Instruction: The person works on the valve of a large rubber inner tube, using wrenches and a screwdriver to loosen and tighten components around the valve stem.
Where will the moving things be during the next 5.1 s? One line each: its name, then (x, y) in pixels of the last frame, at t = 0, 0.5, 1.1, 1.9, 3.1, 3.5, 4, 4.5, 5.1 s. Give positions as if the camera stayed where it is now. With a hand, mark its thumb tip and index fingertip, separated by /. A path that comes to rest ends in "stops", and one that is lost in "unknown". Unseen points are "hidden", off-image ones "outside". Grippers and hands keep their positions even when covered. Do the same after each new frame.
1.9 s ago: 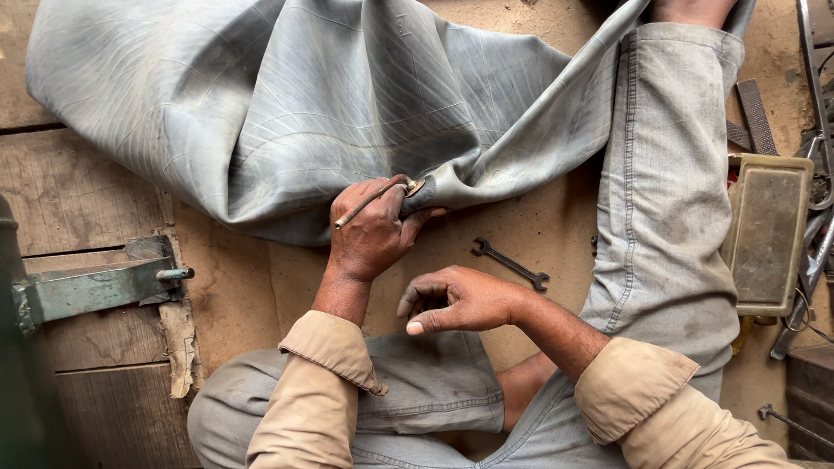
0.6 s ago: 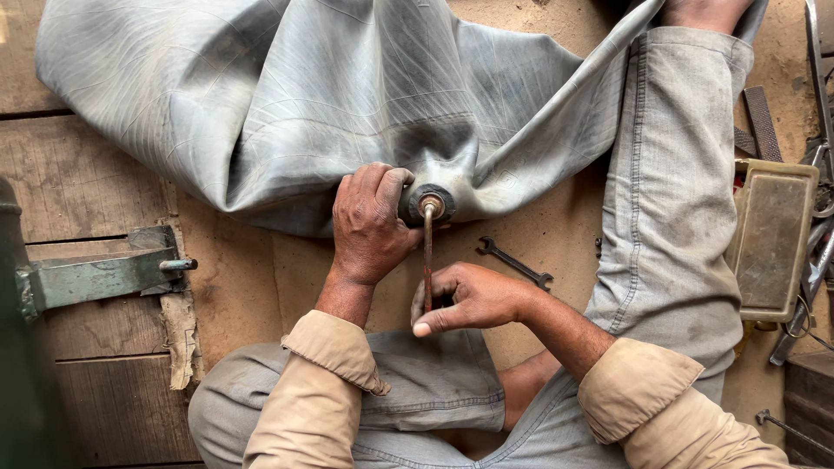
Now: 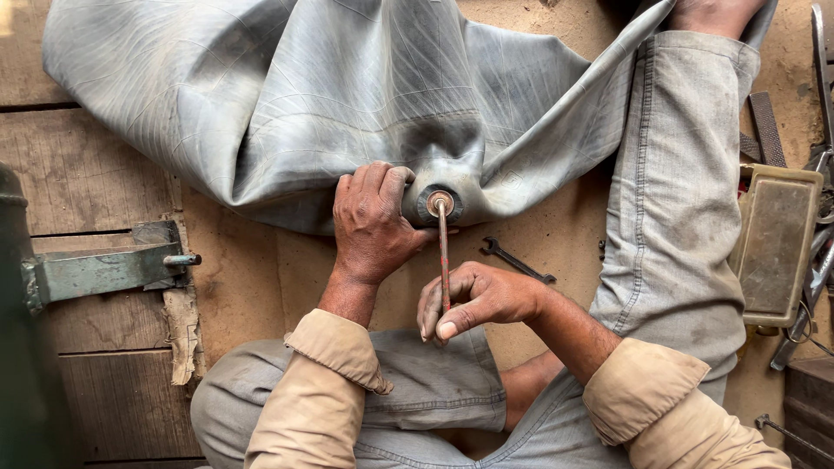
large gray rubber inner tube with valve stem: (371, 94) (371, 94) (373, 93) (372, 96) (358, 109) (360, 109) (358, 108) (343, 103) (343, 98)
left hand: (455, 225)/(408, 180) (452, 226)/(409, 177) (446, 230)/(409, 170) (447, 229)/(414, 168) (426, 222)/(406, 167) (411, 213)/(410, 170) (404, 219)/(411, 179) (396, 208)/(410, 185) (390, 215)/(396, 186)
right hand: (444, 334)/(430, 334) (427, 286)/(424, 313) (428, 258)/(430, 277) (431, 310)/(429, 298) (460, 216)/(463, 256) (458, 221)/(469, 254) (451, 226)/(473, 252) (448, 224)/(476, 232) (456, 222)/(468, 250)

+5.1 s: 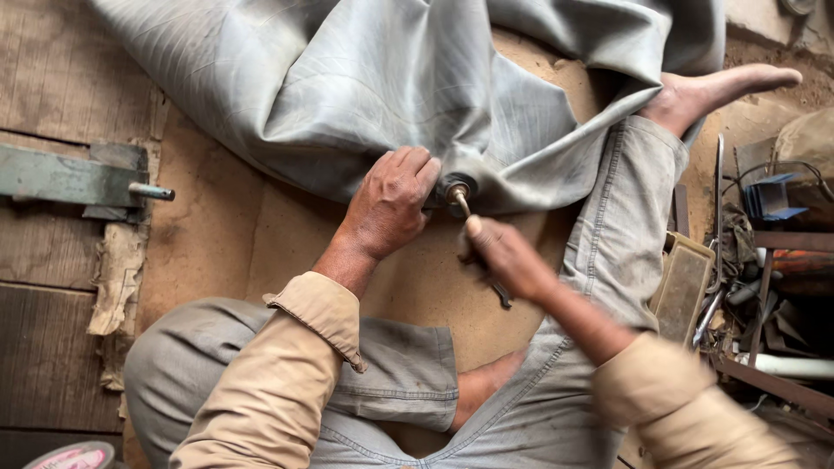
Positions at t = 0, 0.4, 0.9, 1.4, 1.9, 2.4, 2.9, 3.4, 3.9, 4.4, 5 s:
large gray rubber inner tube with valve stem: (412, 78) (413, 86) (428, 87) (434, 89) (438, 89) (443, 73) (432, 73) (432, 73) (432, 73) (423, 60) (430, 58)
small dark open-ended wrench: (489, 279) (489, 279) (489, 279) (489, 279) (489, 279) (489, 279) (489, 279) (491, 264) (490, 262) (486, 263) (477, 256)
left hand: (413, 197)/(431, 171) (411, 203)/(433, 161) (413, 202)/(428, 178) (419, 196)/(429, 185) (423, 197)/(432, 191) (422, 200)/(434, 162) (412, 230)/(411, 215) (421, 258)/(439, 247) (419, 270)/(441, 254) (437, 271)/(439, 245) (430, 230)/(447, 248)
right hand: (467, 219)/(466, 249) (487, 232)/(449, 242) (434, 271)/(432, 257) (431, 238)/(436, 233) (435, 233)/(445, 237) (422, 273)/(419, 271) (465, 291)/(453, 275) (503, 252)/(500, 248) (493, 255)/(495, 248) (490, 271)/(497, 250) (477, 258)/(472, 251)

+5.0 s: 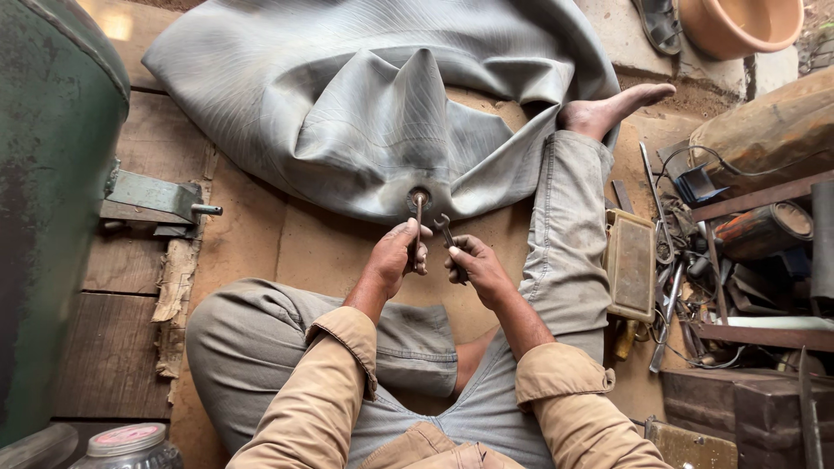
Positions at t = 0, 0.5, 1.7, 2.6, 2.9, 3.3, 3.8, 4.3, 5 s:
large gray rubber inner tube with valve stem: (401, 109) (391, 109) (383, 112) (383, 111) (383, 112) (385, 110) (383, 112) (386, 111) (391, 112)
small dark open-ended wrench: (452, 249) (430, 234) (455, 204) (445, 236) (462, 219) (458, 195) (459, 188) (465, 202) (397, 188)
left hand: (413, 220)/(426, 235) (428, 236)/(430, 248) (417, 209)/(427, 236) (415, 214)/(425, 239) (417, 215)/(425, 241) (418, 214)/(427, 241) (416, 211)/(428, 239) (420, 213)/(429, 242) (437, 233)/(432, 240)
right hand: (453, 250)/(449, 249) (438, 228)/(432, 230) (435, 205)/(445, 203) (451, 240)/(446, 238) (467, 222)/(466, 218) (484, 182)/(478, 187) (484, 165)/(470, 170) (492, 192)/(475, 194) (388, 182)/(385, 176)

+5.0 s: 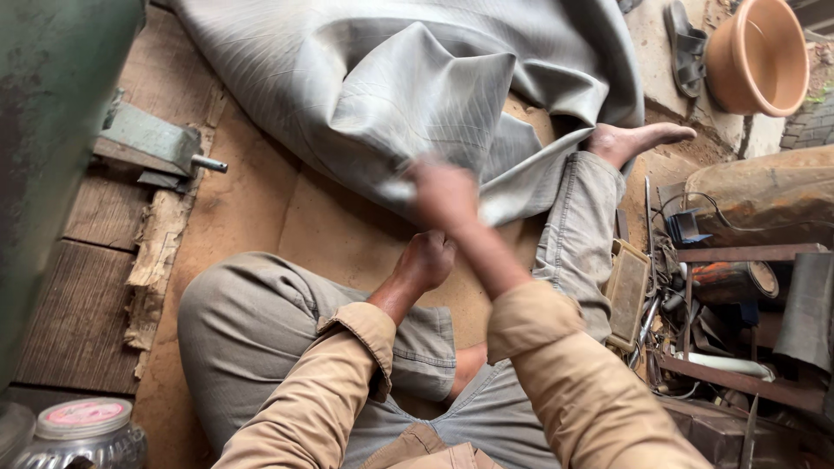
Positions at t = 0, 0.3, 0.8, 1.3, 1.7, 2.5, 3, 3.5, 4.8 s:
large gray rubber inner tube with valve stem: (430, 99) (429, 95) (433, 102) (430, 102) (418, 107) (436, 104) (434, 117) (444, 98) (440, 100)
small dark open-ended wrench: (433, 185) (424, 193) (495, 216) (490, 203) (420, 225) (495, 214) (505, 204) (518, 191) (498, 195)
left hand: (458, 237)/(447, 242) (458, 234)/(452, 240) (464, 232)/(454, 251) (463, 234)/(452, 249) (458, 247)/(448, 231) (466, 249)/(450, 254) (471, 270)/(457, 239) (469, 251)/(454, 253) (465, 248)/(450, 252)
right hand: (422, 175)/(418, 168) (414, 197)/(415, 187) (518, 210)/(500, 212) (510, 194)/(504, 199) (390, 213)/(387, 206) (519, 202)/(499, 209) (404, 224)/(400, 220) (550, 176)/(534, 179) (529, 180)/(518, 185)

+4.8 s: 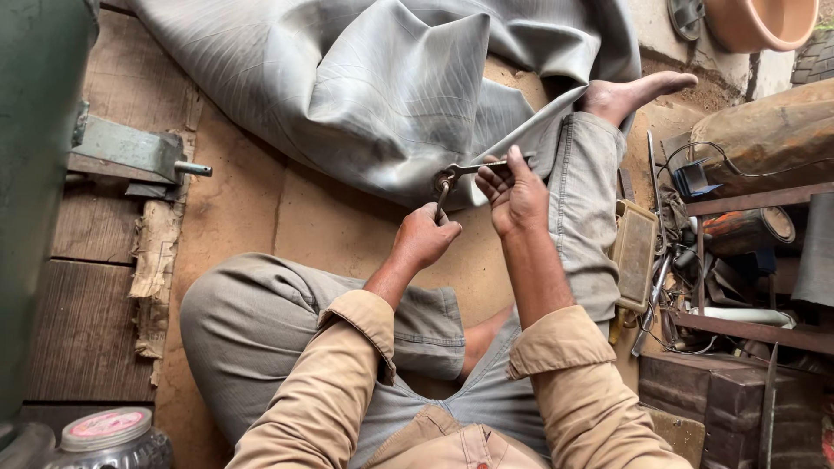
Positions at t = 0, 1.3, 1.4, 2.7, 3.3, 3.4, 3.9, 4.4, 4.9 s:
large gray rubber inner tube with valve stem: (412, 73) (410, 71) (414, 72) (440, 63) (439, 62) (437, 68) (429, 78) (419, 79) (415, 75)
small dark open-ended wrench: (485, 167) (498, 194) (491, 242) (463, 249) (461, 250) (457, 248) (464, 250) (473, 257) (481, 239)
left hand: (455, 225)/(441, 230) (451, 226)/(435, 228) (450, 222)/(433, 227) (428, 190)/(408, 181) (427, 188)/(408, 180) (425, 188)/(411, 181) (416, 205)/(405, 212) (410, 233)/(396, 228) (329, 134)/(282, 151)
right hand: (515, 147)/(504, 154) (484, 186)/(486, 189) (479, 234)/(482, 228) (457, 234)/(460, 234) (450, 231)/(454, 223) (450, 234)/(452, 230) (457, 236)/(461, 233) (467, 226)/(467, 225) (481, 159)/(476, 135)

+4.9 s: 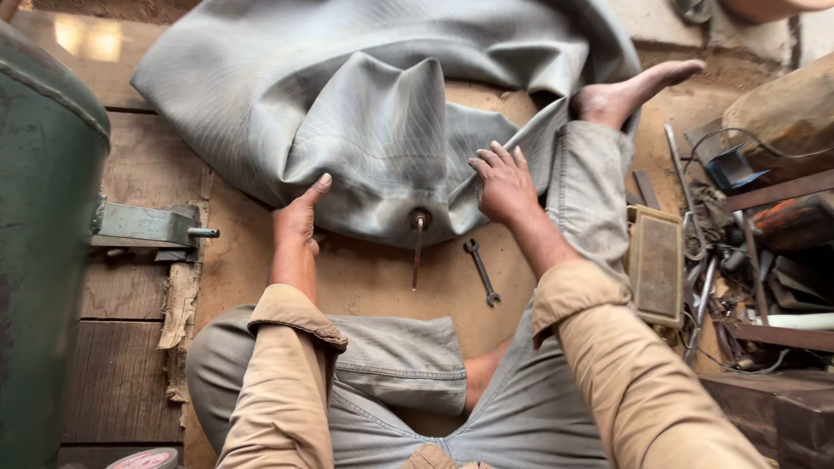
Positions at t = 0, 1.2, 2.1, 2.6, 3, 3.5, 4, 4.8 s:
large gray rubber inner tube with valve stem: (396, 112) (400, 93) (387, 87) (392, 86) (394, 88) (395, 85) (390, 101) (387, 111)
left hand: (327, 178)/(297, 197) (318, 145)/(307, 166) (309, 141)/(300, 156) (336, 169)/(308, 189) (398, 204)/(387, 186) (428, 222)/(431, 214) (440, 253)/(444, 246) (431, 258)/(434, 258)
right hand: (479, 179)/(471, 156) (493, 167)/(494, 160) (415, 216)/(420, 210) (409, 221)/(412, 218) (438, 190)/(449, 165) (453, 174)/(458, 168) (477, 206)/(478, 200) (432, 226)/(438, 248)

